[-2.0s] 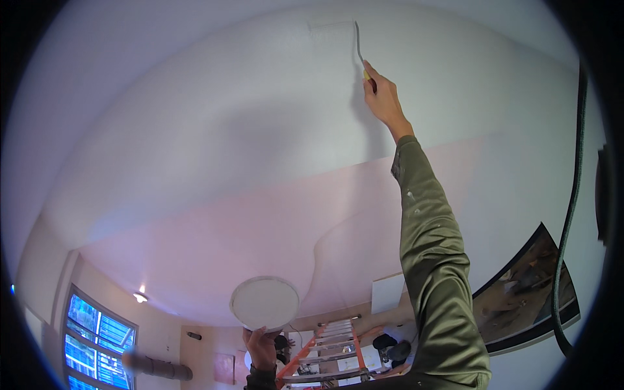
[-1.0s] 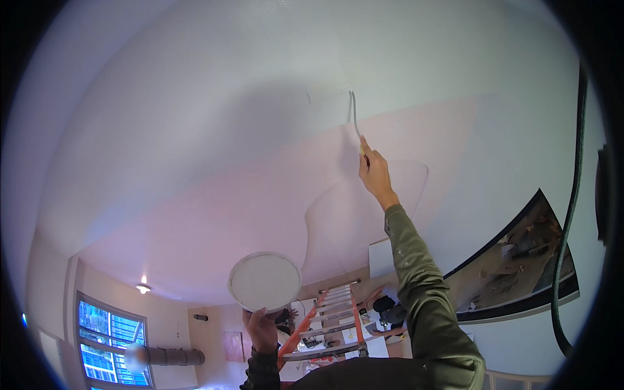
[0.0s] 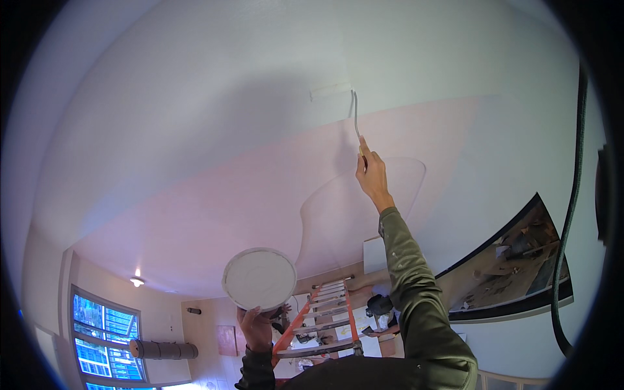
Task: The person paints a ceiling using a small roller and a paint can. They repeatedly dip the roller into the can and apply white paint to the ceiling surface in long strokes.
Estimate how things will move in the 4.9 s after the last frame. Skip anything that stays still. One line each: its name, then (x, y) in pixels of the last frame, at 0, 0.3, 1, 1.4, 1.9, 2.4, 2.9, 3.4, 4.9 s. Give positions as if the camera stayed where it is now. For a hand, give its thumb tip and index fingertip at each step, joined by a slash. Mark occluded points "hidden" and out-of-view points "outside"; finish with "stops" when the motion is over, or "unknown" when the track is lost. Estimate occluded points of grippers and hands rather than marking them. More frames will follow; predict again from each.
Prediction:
small paint roller with yellow handle: (356, 111) (351, 72) (371, 48) outside outside outside (371, 75) (376, 96) (347, 107)
right hand: (361, 156)/(363, 137) (357, 121)/(358, 98) (378, 94)/(378, 75) (377, 29)/(375, 10) (381, 32)/(379, 13) (374, 19)/(373, 1) (378, 123)/(379, 101) (382, 142)/(383, 120) (352, 154)/(353, 133)

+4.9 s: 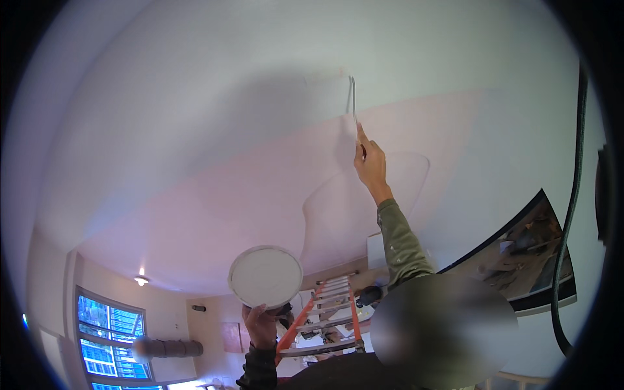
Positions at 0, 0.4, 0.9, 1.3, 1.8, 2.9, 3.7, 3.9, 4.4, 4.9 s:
small paint roller with yellow handle: (354, 97) (358, 112) (347, 33) outside outside (374, 131) (406, 107) (389, 111) (398, 110) (342, 125)
left hand: (259, 306)/(254, 284) (262, 302)/(256, 281) (263, 299)/(257, 278) (263, 297)/(256, 277) (262, 297)/(255, 277) (257, 300)/(252, 279) (253, 298)/(251, 278) (252, 297)/(251, 278) (252, 300)/(248, 282) (246, 304)/(245, 286)
right hand: (359, 144)/(360, 124) (361, 157)/(363, 138) (356, 81)/(355, 60) (351, 15)/outside (350, 17)/outside (368, 174)/(374, 157) (387, 120)/(394, 114) (368, 126)/(377, 119) (379, 122)/(385, 117) (321, 147)/(331, 137)

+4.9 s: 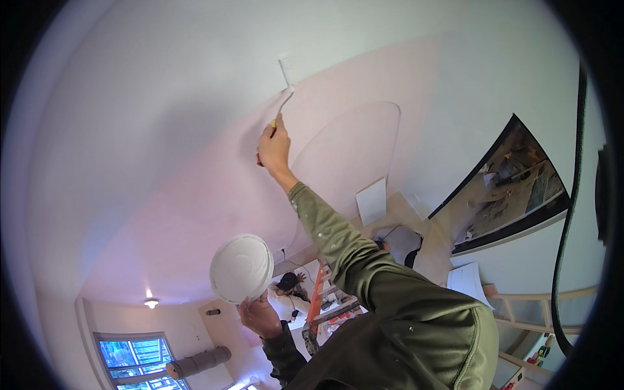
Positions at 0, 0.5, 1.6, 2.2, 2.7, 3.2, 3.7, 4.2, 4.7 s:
small paint roller with yellow handle: (287, 98) (323, 82) (365, 57) (358, 63) (354, 60) (371, 56) (366, 66) (344, 71) (366, 61)
round white paint container: (241, 269) (240, 270) (244, 259) (247, 256) (250, 257) (245, 258) stops
left hand: (242, 301)/(237, 284) (242, 301)/(235, 283) (245, 290)/(240, 272) (246, 287)/(241, 270) (249, 287)/(245, 269) (244, 289)/(240, 272) (242, 289)/(238, 271) (242, 290)/(238, 271) (243, 294)/(236, 276)
right hand: (270, 126)/(279, 114) (307, 102)/(313, 94) (351, 72)/(356, 65) (344, 88)/(351, 79) (344, 80)/(349, 72) (359, 71)/(362, 64) (353, 83)/(359, 76) (334, 93)/(340, 85) (353, 77)/(357, 70)

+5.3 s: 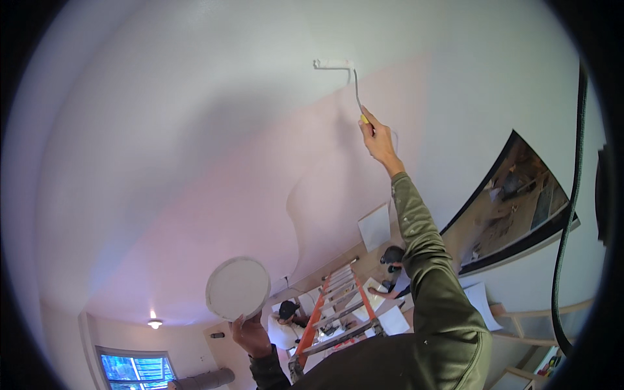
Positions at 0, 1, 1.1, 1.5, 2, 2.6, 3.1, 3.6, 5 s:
small paint roller with yellow handle: (357, 86) outside outside outside outside outside outside (349, 61) (355, 28)
round white paint container: (238, 289) (248, 279) (249, 277) (251, 277) (249, 277) (251, 276) (251, 277) (252, 277) (256, 273)
left hand: (238, 318)/(232, 300) (252, 308)/(241, 291) (253, 308)/(241, 290) (256, 305)/(244, 287) (255, 306)/(242, 290) (255, 304)/(243, 287) (253, 304)/(243, 288) (252, 306)/(242, 288) (256, 302)/(249, 288)
right hand: (362, 123)/(363, 107) (337, 11)/outside (341, 21)/(338, 6) (344, 25)/(340, 11) outside (340, 0)/outside (344, 13)/outside (366, 97)/(363, 81) (370, 64)/(367, 48)

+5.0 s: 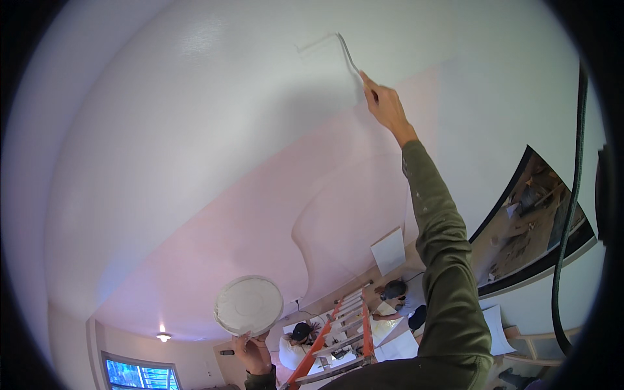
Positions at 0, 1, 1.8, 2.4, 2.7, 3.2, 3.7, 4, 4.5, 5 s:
small paint roller with yellow handle: (347, 50) outside outside (338, 17) (360, 68) (380, 123) (343, 102) (309, 74) outside outside
right hand: (366, 88)/(362, 70) (338, 10)/outside (343, 12)/(339, 1) (362, 51)/(356, 36) (379, 104)/(376, 88) (396, 155)/(392, 140) (365, 146)/(361, 127) (331, 117)/(325, 98) (283, 32)/(277, 16) (276, 24)/(272, 9)

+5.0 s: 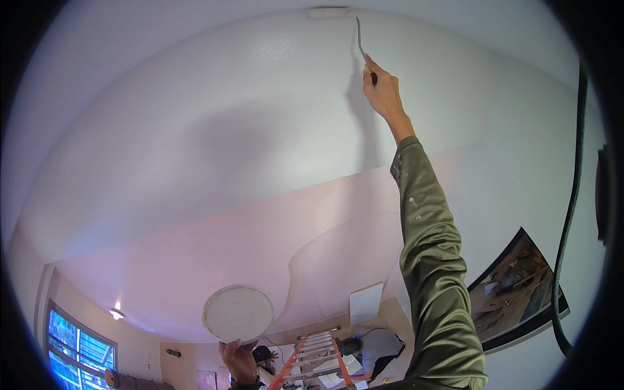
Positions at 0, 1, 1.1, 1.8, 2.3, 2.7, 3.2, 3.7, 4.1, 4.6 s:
small paint roller with yellow handle: (359, 34) (358, 120) (360, 126) (337, 177) (332, 101) (332, 42) (329, 36) (337, 121) (340, 189) (353, 171)
round white paint container: (238, 315) (237, 320) (238, 319) (234, 318) (229, 319) stops
left hand: (235, 341)/(227, 323) (232, 347)/(227, 330) (232, 347)/(228, 330) (232, 345)/(225, 326) (228, 347)/(221, 329) (224, 348)/(217, 329) stops
right hand: (367, 74)/(367, 58) (363, 161)/(363, 144) (364, 168)/(364, 151) (343, 220)/(343, 202) (338, 147)/(338, 128) (336, 81)/(337, 65) (335, 75)/(336, 59) (343, 167)/(345, 148) (345, 228)/(346, 211) (355, 210)/(358, 194)

